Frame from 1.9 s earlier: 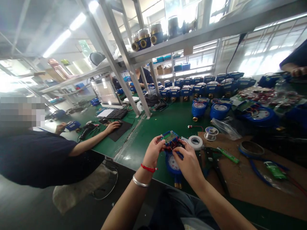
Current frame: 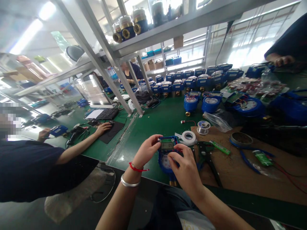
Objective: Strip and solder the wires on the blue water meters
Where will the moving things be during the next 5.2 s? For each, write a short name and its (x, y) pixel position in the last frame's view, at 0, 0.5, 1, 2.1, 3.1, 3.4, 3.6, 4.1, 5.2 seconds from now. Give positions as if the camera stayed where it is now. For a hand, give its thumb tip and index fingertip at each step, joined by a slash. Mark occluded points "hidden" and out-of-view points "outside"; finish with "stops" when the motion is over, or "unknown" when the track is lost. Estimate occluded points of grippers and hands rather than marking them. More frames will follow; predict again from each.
green circuit board with LCD and wires: (167, 144) (167, 140) (168, 141) (168, 141) (164, 140) (165, 136) (165, 137) (165, 140) (170, 142)
left hand: (163, 143)/(165, 137) (163, 140)/(165, 138) (163, 142)/(166, 137) (167, 155)/(168, 147) (163, 147)/(158, 132) (161, 143)/(157, 133) (162, 144)/(157, 134) (165, 148)/(159, 137) (169, 150)/(167, 138)
right hand: (171, 157)/(169, 157) (171, 157)/(168, 157) (170, 160)/(166, 156) (172, 146)/(171, 140) (172, 142)/(166, 137) (178, 142)/(175, 139) (176, 146)/(173, 145) (173, 158)/(170, 158) (173, 157)/(171, 156)

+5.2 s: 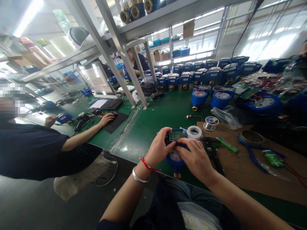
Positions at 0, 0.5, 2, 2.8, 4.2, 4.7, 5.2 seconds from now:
left hand: (175, 143)/(173, 131) (172, 146)/(172, 135) (170, 143)/(166, 133) (171, 140)/(170, 126) (175, 148)/(177, 147) (177, 144)/(179, 146) (170, 149)/(171, 150)
right hand: (179, 150)/(177, 149) (179, 153)/(176, 151) (173, 152)/(171, 150) (176, 144)/(171, 142) (182, 137)/(178, 134) (182, 134)/(181, 136) (183, 134)/(180, 134)

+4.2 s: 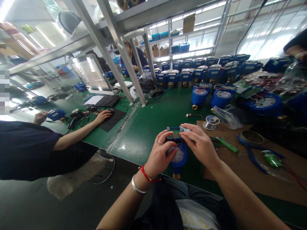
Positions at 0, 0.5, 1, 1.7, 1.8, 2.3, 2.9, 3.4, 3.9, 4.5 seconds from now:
green and black wire stripper: (216, 147) (216, 147) (216, 147) (216, 147) (216, 147) (216, 147) (216, 147) (216, 147) (209, 151) (226, 154)
left hand: (176, 149)/(178, 147) (178, 145)/(180, 146) (170, 150)/(171, 150) (170, 150)/(173, 148) (171, 149)/(174, 148) (181, 147)/(186, 143) (184, 146)/(187, 144) (185, 144)/(187, 146) stops
right hand: (183, 137)/(179, 134) (183, 134)/(181, 137) (184, 134)/(180, 134) (184, 150)/(176, 148) (182, 150)/(177, 149) (187, 145)/(184, 144) (190, 145)/(187, 145) (193, 143)/(190, 144) (203, 163)/(211, 149) (234, 170)/(216, 155)

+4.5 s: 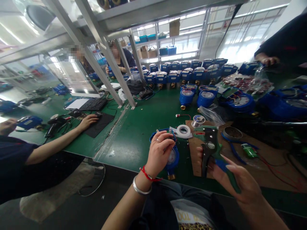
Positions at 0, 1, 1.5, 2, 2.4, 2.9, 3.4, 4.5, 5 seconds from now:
green and black wire stripper: (212, 151) (197, 160) (194, 158) (194, 159) (195, 160) (194, 161) (194, 163) (201, 166) (187, 156)
left hand: (173, 144)/(176, 145) (174, 145)/(176, 147) (173, 145)/(175, 147) (174, 146)/(176, 148) (173, 146)/(175, 148) (173, 146)/(175, 148) (173, 145)/(175, 147) (159, 150)/(164, 149) (161, 143)/(163, 143)
right hand: (218, 166)/(203, 153) (197, 164)/(189, 167) (195, 161)/(187, 166) unknown

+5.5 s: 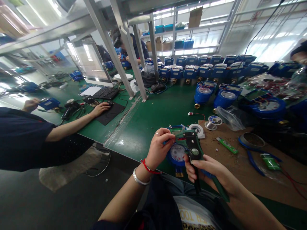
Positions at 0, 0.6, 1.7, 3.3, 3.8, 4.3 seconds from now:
green and black wire stripper: (195, 155) (197, 157) (228, 156) (218, 164) stops
left hand: (175, 139)/(177, 140) (175, 140)/(177, 141) (167, 142)/(168, 142) (151, 154)/(156, 151) (151, 154)/(155, 151) (166, 159)/(167, 155)
right hand: (192, 161)/(185, 160) (190, 163)/(188, 163) (221, 162)/(221, 151) (226, 120)/(231, 120) unknown

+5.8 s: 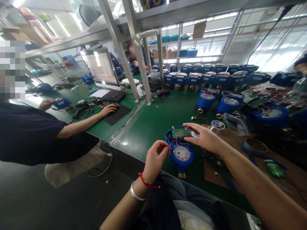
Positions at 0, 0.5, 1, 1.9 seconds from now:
green circuit board with LCD and wires: (181, 132) (178, 127) (180, 126) (181, 127)
left hand: (170, 147)/(169, 147) (172, 143)/(175, 140) (173, 143)/(175, 143) (172, 141)/(174, 138)
right hand: (185, 138)/(183, 124) (180, 132)/(181, 120) (182, 129)/(184, 120) (184, 130)/(184, 121)

